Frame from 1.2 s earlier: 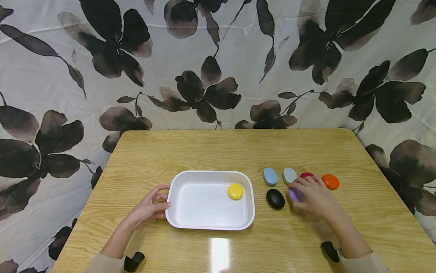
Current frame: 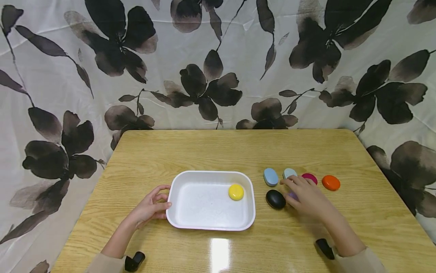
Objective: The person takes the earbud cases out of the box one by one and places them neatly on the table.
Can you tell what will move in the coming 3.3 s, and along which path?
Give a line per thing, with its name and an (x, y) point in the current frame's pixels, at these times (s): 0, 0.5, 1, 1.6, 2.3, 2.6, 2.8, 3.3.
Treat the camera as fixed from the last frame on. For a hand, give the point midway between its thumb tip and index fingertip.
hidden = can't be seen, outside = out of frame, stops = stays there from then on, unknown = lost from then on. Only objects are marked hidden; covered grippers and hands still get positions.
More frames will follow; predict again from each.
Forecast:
yellow earbud case: (236, 192) (236, 192) (236, 192) (232, 190) (228, 188) (239, 178) (259, 175) hidden
right hand: (287, 190) (249, 180) (230, 188) (230, 190) (229, 186) (241, 179) (259, 174) unknown

